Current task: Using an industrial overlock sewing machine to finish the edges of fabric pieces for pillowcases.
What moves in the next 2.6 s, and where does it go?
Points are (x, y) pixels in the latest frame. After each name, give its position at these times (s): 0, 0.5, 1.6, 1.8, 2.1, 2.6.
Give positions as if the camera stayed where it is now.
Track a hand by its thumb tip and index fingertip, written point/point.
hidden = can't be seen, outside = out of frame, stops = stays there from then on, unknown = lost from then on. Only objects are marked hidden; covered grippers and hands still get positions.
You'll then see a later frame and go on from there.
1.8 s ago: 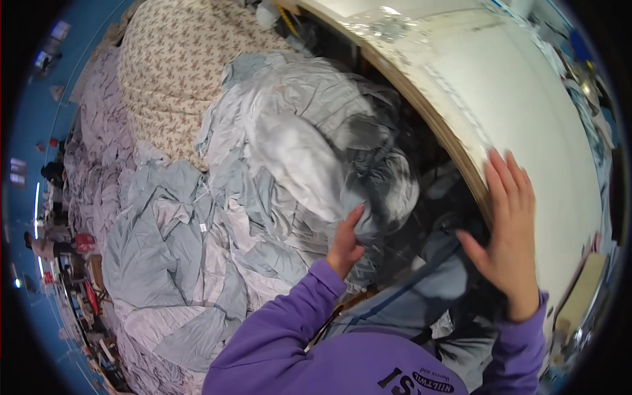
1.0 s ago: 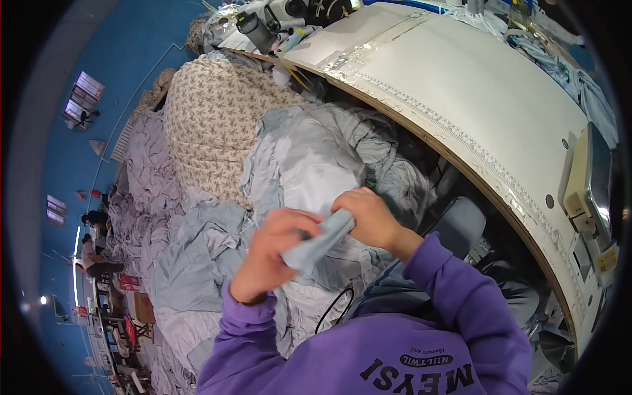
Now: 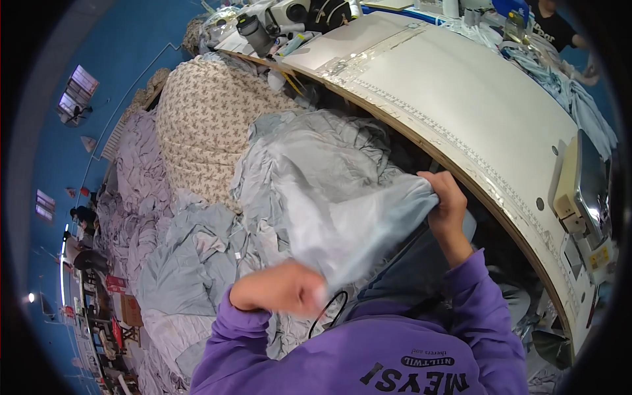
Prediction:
pale blue and white fabric piece: (336, 207) (392, 155) (372, 85) (490, 148) (441, 72) (406, 69)
left hand: (312, 304)/(314, 293) (419, 115)/(434, 95) outside (538, 116)/(541, 62) (515, 2)/(501, 3) unknown
right hand: (425, 195)/(422, 180) (465, 146)/(475, 112) (427, 189)/(419, 179) (594, 100)/(560, 74) (456, 188)/(441, 178) (349, 128)/(356, 112)

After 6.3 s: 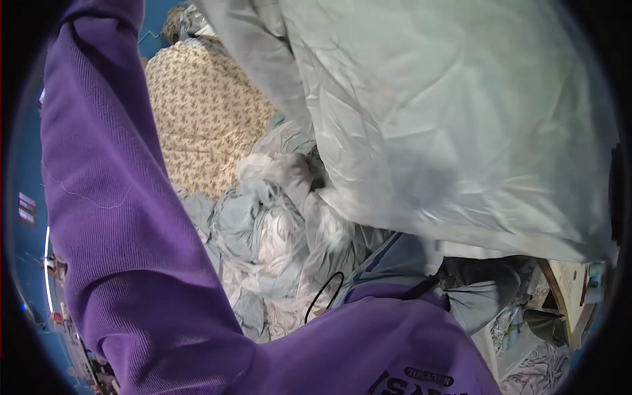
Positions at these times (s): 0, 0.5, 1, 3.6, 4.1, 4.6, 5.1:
pale blue and white fabric piece: hidden hidden (487, 152) (453, 135) (509, 134) (537, 134) (538, 167)

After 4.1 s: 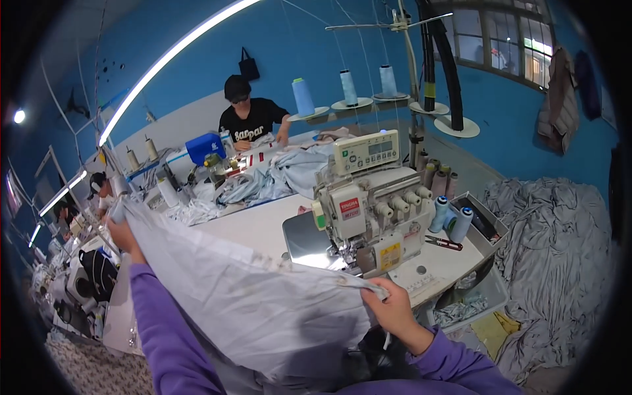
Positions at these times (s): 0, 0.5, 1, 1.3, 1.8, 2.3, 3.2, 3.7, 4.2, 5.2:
pale blue and white fabric piece: (267, 306) (263, 319) (292, 328) (316, 326) (315, 322) (316, 322) (313, 329) (312, 314) (315, 300) (302, 296)
left hand: (122, 219)/(111, 219) (330, 305)/(331, 266) (328, 277)/(328, 273) (339, 272)/(339, 265) (337, 268)/(338, 263) (341, 270)/(339, 261) (328, 295)/(338, 286) (320, 270)/(331, 264) (298, 313)/(285, 282) (229, 278)/(219, 272)
right hand: (361, 295)/(361, 286) (341, 294)/(338, 286) (361, 327)/(363, 317) (356, 277)/(362, 273) (356, 263)/(362, 265) (386, 291)/(381, 276) (359, 294)/(358, 297) (357, 289)/(357, 292) stops

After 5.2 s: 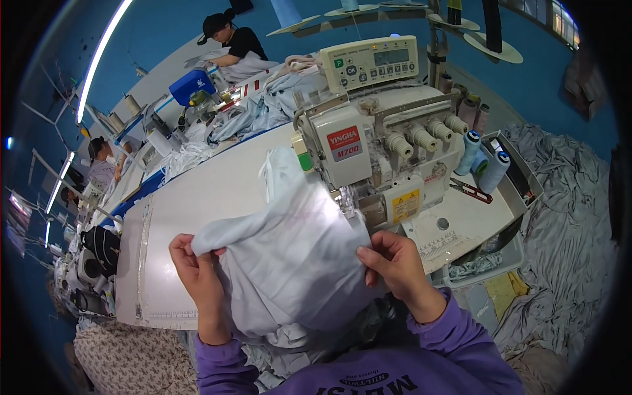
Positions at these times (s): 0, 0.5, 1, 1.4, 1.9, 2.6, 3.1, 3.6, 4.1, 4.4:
pale blue and white fabric piece: (291, 262) (277, 249) (258, 225) (244, 204) (296, 266) (279, 240) (263, 202) (262, 219) (280, 255) (264, 239)
left hand: (205, 242)/(193, 235) (170, 200)/(168, 194) (118, 129)/(120, 120) (102, 68)/(111, 59) (259, 274)/(250, 273) (195, 141)/(189, 148) (178, 62)/(171, 69) (194, 122)/(180, 114) (200, 227)/(198, 228) (149, 145)/(148, 146)

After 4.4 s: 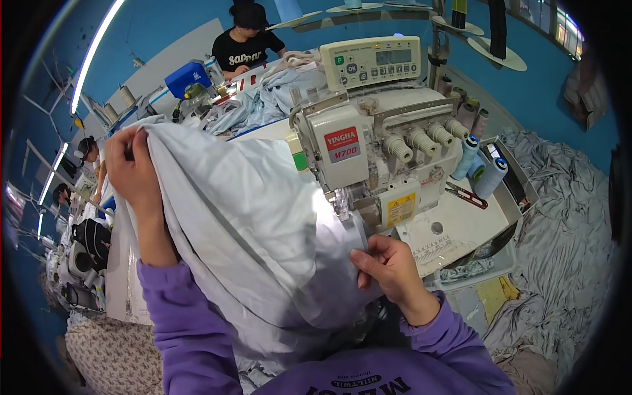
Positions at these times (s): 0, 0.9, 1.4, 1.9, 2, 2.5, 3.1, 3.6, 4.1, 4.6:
pale blue and white fabric piece: (257, 237) (268, 239) (257, 209) (272, 243) (271, 243) (273, 237) (274, 244) (260, 230) (271, 247) (268, 243)
left hand: (144, 137)/(142, 139) (160, 162)/(160, 154) (155, 76)/(157, 70) (267, 284)/(262, 275) (231, 252)/(230, 249) (254, 259)/(245, 249) (197, 198)/(196, 193) (152, 122)/(148, 117) (255, 258)/(251, 251) (196, 180)/(197, 185)

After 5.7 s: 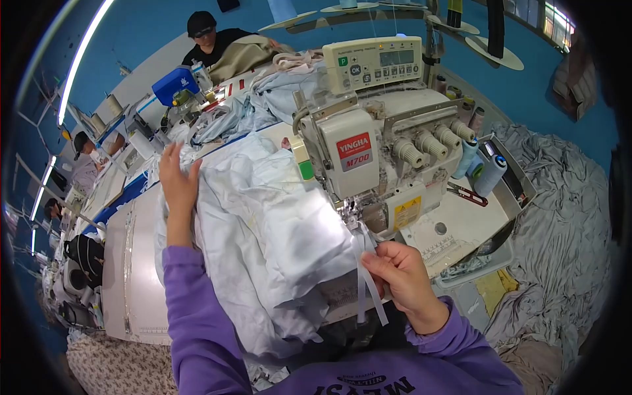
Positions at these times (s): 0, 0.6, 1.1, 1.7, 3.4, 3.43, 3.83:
pale blue and white fabric piece: (257, 237) (246, 230) (244, 221) (248, 219) (277, 292) (276, 292) (260, 270)
left hand: (199, 162)/(185, 144) (336, 272)/(356, 251) (329, 272)/(350, 253) (308, 253)/(333, 240) (299, 236)/(301, 227) (297, 236)/(298, 227) (307, 273)/(322, 259)
right hand: (367, 256)/(368, 269) (368, 254)/(364, 266) (365, 269)/(369, 255) (352, 272)/(354, 260) (420, 304)/(429, 285) (414, 293)/(427, 272) (380, 369)/(372, 362)

